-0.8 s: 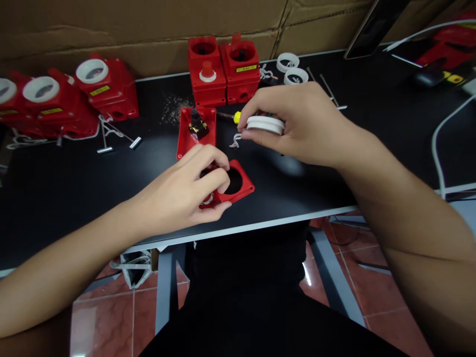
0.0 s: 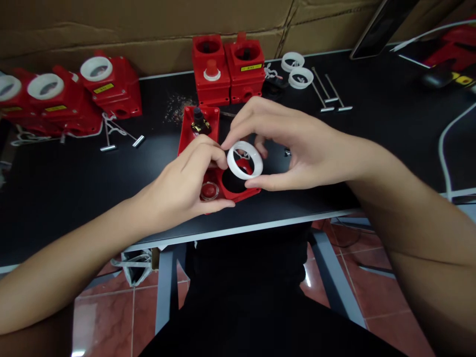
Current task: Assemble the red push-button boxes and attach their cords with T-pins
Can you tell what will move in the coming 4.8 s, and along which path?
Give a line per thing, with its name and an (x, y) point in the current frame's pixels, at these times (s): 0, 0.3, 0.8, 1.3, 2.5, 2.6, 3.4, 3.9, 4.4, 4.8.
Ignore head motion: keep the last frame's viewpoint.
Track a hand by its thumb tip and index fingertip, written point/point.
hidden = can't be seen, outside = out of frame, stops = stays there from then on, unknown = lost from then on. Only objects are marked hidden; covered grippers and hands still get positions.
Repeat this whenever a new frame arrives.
white plastic ring: (245, 161) (244, 179) (243, 178) (240, 177) stops
left hand: (236, 201)/(226, 173) (239, 200)/(228, 171) (227, 196)/(225, 176) (232, 199)/(220, 175) (234, 195)/(222, 176) (235, 195)/(222, 176) (239, 193)/(222, 176) stops
right hand: (240, 189)/(222, 160) (240, 209)/(233, 176) (246, 203)/(239, 182) (243, 199)/(237, 185) (247, 193)/(255, 189) (245, 194)/(253, 189) (245, 192)/(251, 185) (244, 200)/(247, 184) (241, 196)/(251, 182) (249, 191)/(249, 189)

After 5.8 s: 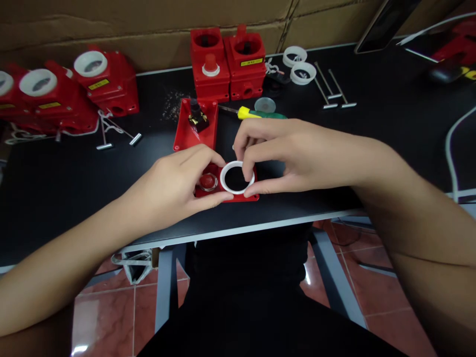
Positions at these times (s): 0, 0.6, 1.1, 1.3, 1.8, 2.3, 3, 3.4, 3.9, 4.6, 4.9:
right hand: (243, 191)/(250, 185) (250, 186)/(254, 186) (242, 194)/(243, 180) (252, 184)/(250, 184) (237, 198)/(246, 177) (250, 185)/(250, 182) (250, 186)/(254, 185) (240, 197)/(236, 174) (242, 194)/(230, 176) (243, 194)/(238, 185) (243, 192)/(247, 188)

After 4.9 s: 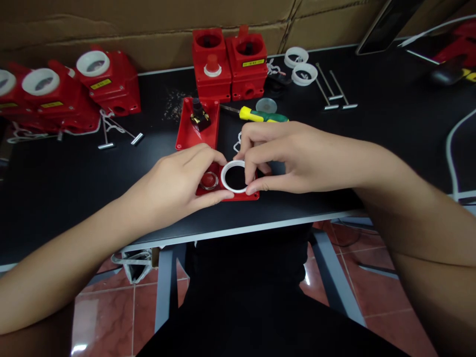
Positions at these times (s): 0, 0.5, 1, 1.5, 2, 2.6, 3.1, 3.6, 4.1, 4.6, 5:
left hand: (239, 193)/(222, 175) (230, 193)/(221, 172) (229, 191)/(222, 171) (237, 197)/(222, 172) (241, 190)/(223, 172) (239, 198)/(223, 170) (239, 197)/(226, 172) (227, 195)/(232, 180) (223, 193)/(225, 186) (206, 160)/(215, 160) (205, 151)/(190, 114)
right hand: (244, 192)/(248, 188) (241, 195)/(246, 187) (233, 190)/(248, 179) (241, 190)/(251, 180) (235, 185)/(248, 176) (247, 188)/(242, 171) (241, 192)/(235, 168) (254, 150)/(250, 144) (274, 104)/(278, 110) (291, 94)/(280, 98) (282, 95)/(277, 87)

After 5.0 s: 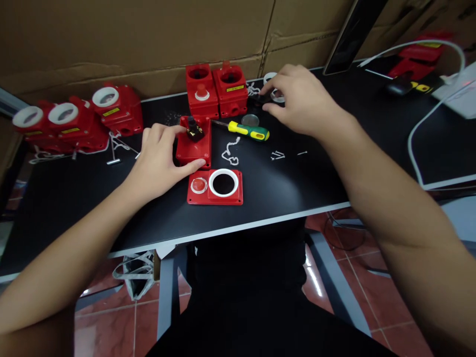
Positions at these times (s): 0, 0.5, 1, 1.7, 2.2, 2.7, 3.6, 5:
red box base with switch: (193, 142) (192, 142) (191, 143) (192, 144) (193, 145) (193, 144) (194, 145) (205, 159)
black push-button piece with red center: hidden hidden hidden hidden hidden (263, 100) (269, 95) (211, 147)
left hand: (201, 162)/(187, 131) (200, 160)/(183, 141) (185, 160)/(182, 140) (183, 159)/(183, 140) (183, 160)/(183, 141) (184, 159)/(184, 142) (184, 162)/(184, 143) (203, 168)/(202, 139)
right hand: (265, 111)/(260, 105) (258, 105)/(266, 108) (262, 110)/(261, 108) (263, 117)/(269, 106) (257, 113)/(268, 105) (255, 119)/(256, 95) (260, 114)/(269, 101) (215, 151)/(209, 146)

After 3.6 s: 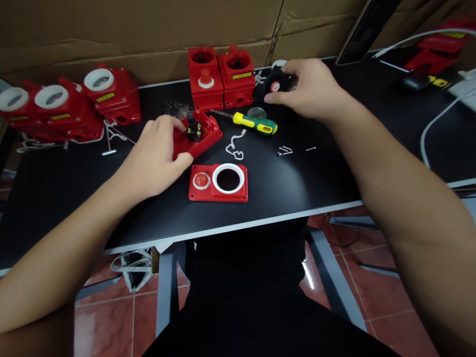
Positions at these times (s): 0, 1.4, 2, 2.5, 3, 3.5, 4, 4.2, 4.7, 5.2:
red box base with switch: (195, 137) (207, 152) (203, 155) (203, 157) (203, 158) (203, 158) (204, 157) (203, 158) (205, 158) (197, 172)
black push-button piece with red center: (277, 84) (214, 139) (209, 145) (203, 147) stops
clear glass disc: (257, 113) (257, 113) (257, 113) (257, 113) (257, 113) (257, 112) (255, 89) (216, 113) (202, 142) (200, 145)
left hand: (184, 155)/(184, 134) (205, 162)/(204, 131) (205, 150)/(208, 139) (204, 156)/(205, 138) (208, 159)/(210, 143) (203, 163)/(210, 140) (201, 163)/(208, 138) (203, 163)/(206, 139) (203, 161)/(203, 144) (181, 153)/(179, 119)
right hand: (266, 106)/(276, 91) (218, 143)/(212, 138) (214, 144)/(197, 144) (252, 111)/(246, 109) (255, 113)/(264, 110) (257, 125)/(244, 122) (253, 106)/(251, 100) (221, 132)/(220, 130) (203, 154)/(194, 149) (234, 187)/(242, 171)

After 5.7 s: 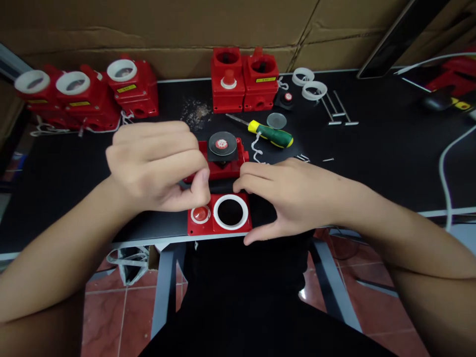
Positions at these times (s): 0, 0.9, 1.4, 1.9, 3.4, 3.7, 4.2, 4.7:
white plastic ring: (231, 211) (225, 123) (222, 143) (225, 145) (225, 148) stops
red box cover with round opening: (219, 215) (211, 138) (214, 156) (215, 156) stops
small metal screw: hidden hidden hidden hidden (300, 161) (294, 160) (252, 160) (244, 170)
left hand: (202, 170)/(193, 181) (203, 164)/(209, 106) (210, 179)/(221, 130) (220, 175)/(224, 153) (224, 179)/(227, 135) (221, 180)/(225, 130) (226, 178)/(226, 135) (221, 176)/(225, 139)
right hand: (237, 236)/(238, 197) (226, 154)/(221, 116) (227, 168)/(223, 136) (229, 174)/(226, 140) (299, 169)/(307, 165) (292, 169)/(292, 168) (251, 167)/(251, 170) (241, 174)/(248, 177)

